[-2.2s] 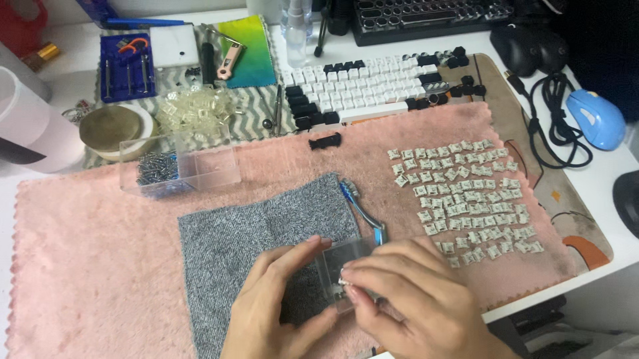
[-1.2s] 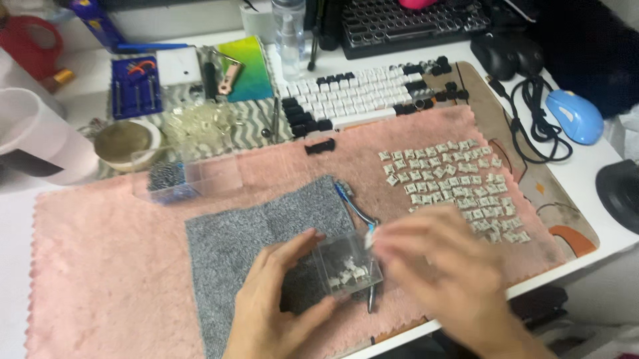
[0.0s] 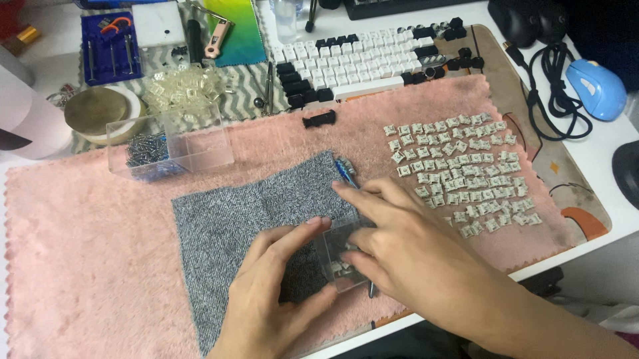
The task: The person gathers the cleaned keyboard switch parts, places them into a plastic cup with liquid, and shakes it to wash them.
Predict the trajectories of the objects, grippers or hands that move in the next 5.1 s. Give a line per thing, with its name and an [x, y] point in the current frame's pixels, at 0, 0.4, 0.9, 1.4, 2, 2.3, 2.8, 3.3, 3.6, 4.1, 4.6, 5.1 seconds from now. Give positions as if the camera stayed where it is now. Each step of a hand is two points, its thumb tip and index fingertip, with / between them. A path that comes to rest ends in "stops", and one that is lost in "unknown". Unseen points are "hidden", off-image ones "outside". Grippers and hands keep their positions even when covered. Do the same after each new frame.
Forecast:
white switch housing: hidden hidden hidden [348, 259] [411, 182] stops
right hand: [344, 260]/[368, 260] [354, 257]/[350, 240] [371, 258]/[348, 247] [355, 268]/[349, 252] [417, 201]/[405, 160] [423, 200]/[410, 177] [352, 266]/[356, 265] [349, 268]/[352, 267] [348, 265]/[358, 265] [351, 262]/[362, 261] [352, 261]/[355, 249] [354, 264]/[356, 250]

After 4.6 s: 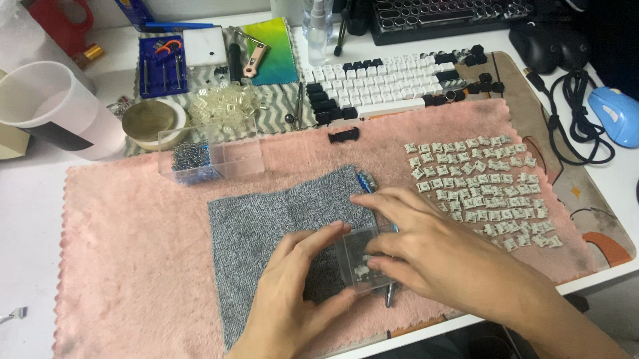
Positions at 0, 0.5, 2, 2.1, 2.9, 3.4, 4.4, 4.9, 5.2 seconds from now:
white switch housing: hidden [373, 256] [430, 215] stops
white switch housing: hidden [359, 267] [365, 270] [365, 270] [361, 264] [379, 246] [437, 229] stops
right hand: [372, 269]/[374, 259] [375, 271]/[376, 259] [430, 229]/[431, 218] [435, 229]/[432, 215] [362, 273]/[379, 272] [384, 255]/[386, 257] [441, 241]/[442, 239] [445, 240]/[450, 231] [404, 278]/[396, 259]

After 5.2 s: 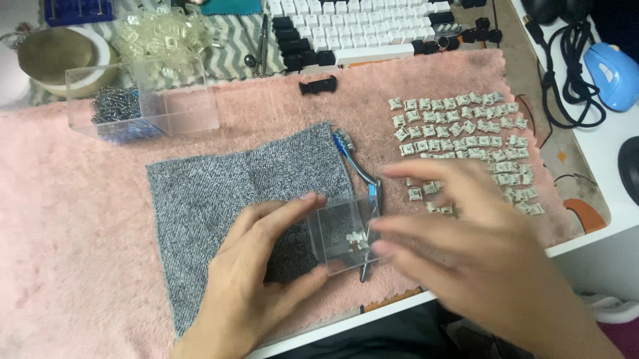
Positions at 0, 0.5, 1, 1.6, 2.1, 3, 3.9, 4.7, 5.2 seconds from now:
small clear plastic box: [344, 235] [342, 235] [344, 235] [342, 235] [340, 231] [341, 227] [290, 138] [283, 98] [283, 98]
white switch housing: [356, 238] [356, 248] [355, 257] [361, 252] [369, 235] [425, 211] [418, 210] stops
left hand: [336, 272]/[310, 203] [339, 275]/[311, 206] [337, 274]/[311, 205] [336, 275]/[310, 202] [329, 272]/[308, 200] [337, 268]/[304, 198] [291, 185]/[274, 75] [245, 206]/[241, 136] [214, 358]/[195, 327]
right hand: [381, 255]/[372, 233] [353, 248]/[357, 250] [360, 259]/[367, 271] [362, 275]/[366, 270] [373, 256]/[373, 241] [427, 227]/[428, 214] [424, 240]/[415, 234] [316, 240]/[299, 207] [360, 231]/[346, 215]

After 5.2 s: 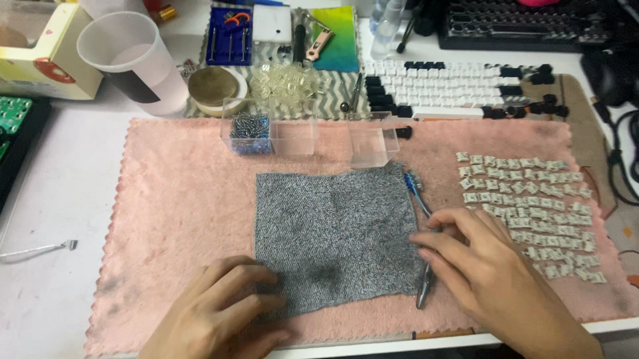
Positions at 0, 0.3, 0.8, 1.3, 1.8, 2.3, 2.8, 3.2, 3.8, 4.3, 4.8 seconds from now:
small clear plastic box: [372, 141] [372, 141] [372, 141] [372, 141] [372, 141] [372, 141] [371, 140] [350, 130] stops
blue and grey toothbrush: [429, 234] [435, 241] [361, 312] [154, 216] [169, 239] stops
grey cloth: [336, 239] [336, 239] [336, 239] [336, 239] [336, 239] [340, 239] [344, 243] [341, 248] [342, 246] [378, 209] [354, 255]
left hand: [292, 340]/[279, 310] [274, 332]/[262, 324] [311, 343]/[315, 284] [117, 258]/[113, 241] [267, 211]/[260, 184] [277, 192]/[266, 194] [291, 225]/[285, 218] [290, 253]/[290, 245] [278, 221]/[280, 219] [274, 269]/[277, 260] outside/[292, 332]
right hand: [425, 262]/[413, 245] [449, 272]/[423, 267] outside/[299, 321] [450, 300]/[441, 276] [421, 191]/[416, 168] [395, 184]/[397, 163] [366, 169]/[358, 97] [349, 158]/[341, 90] [423, 201]/[406, 188] [521, 250]/[506, 230] [525, 288]/[503, 272]

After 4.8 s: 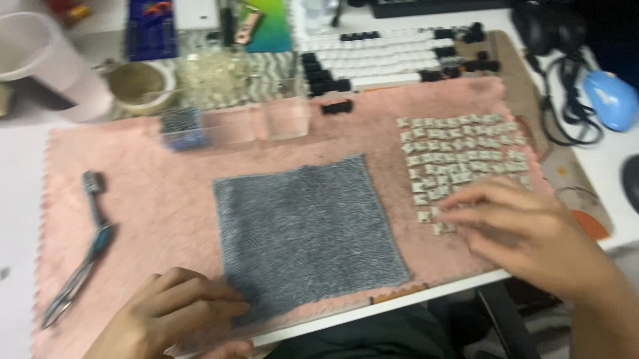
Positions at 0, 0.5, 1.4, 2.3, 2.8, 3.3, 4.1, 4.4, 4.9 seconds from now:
bunch of white switch housings: hidden [448, 217] [450, 219] [449, 221] [439, 221] [267, 236] [247, 231] [263, 230] [261, 227]
left hand: [251, 354]/[245, 320] [411, 265]/[412, 250] [414, 238]/[439, 223] [424, 237]/[430, 226] [416, 231]/[422, 226] [278, 249]/[264, 241] [235, 246]/[246, 210] [274, 257]/[266, 214] [289, 242]/[286, 235]
right hand: [463, 237]/[442, 226] [460, 246]/[435, 214] [460, 243]/[444, 215] [456, 241]/[448, 220] [450, 244]/[452, 235] [348, 242]/[341, 232] [258, 260]/[248, 246] [348, 235]/[331, 224] [486, 236]/[472, 218]

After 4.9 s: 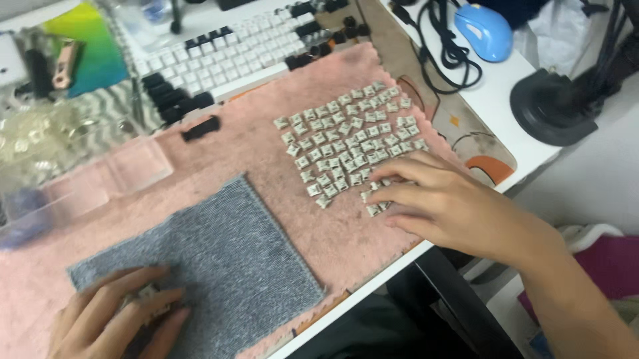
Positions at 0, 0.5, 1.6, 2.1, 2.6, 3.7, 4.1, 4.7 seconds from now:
bunch of white switch housings: [375, 201] [376, 207] [196, 289] [173, 276] stops
bunch of white switch housings: hidden hidden [416, 186] [416, 186] [416, 186] [420, 190] [416, 195] [346, 221]
left hand: [186, 307]/[179, 301] [199, 304]/[203, 297] outside outside unknown
right hand: [389, 227]/[371, 212] [380, 230]/[360, 208] [199, 305]/[186, 297] [284, 256]/[251, 238] [425, 211]/[414, 175] [418, 210]/[404, 182] [418, 213]/[413, 195] [358, 231]/[348, 220]

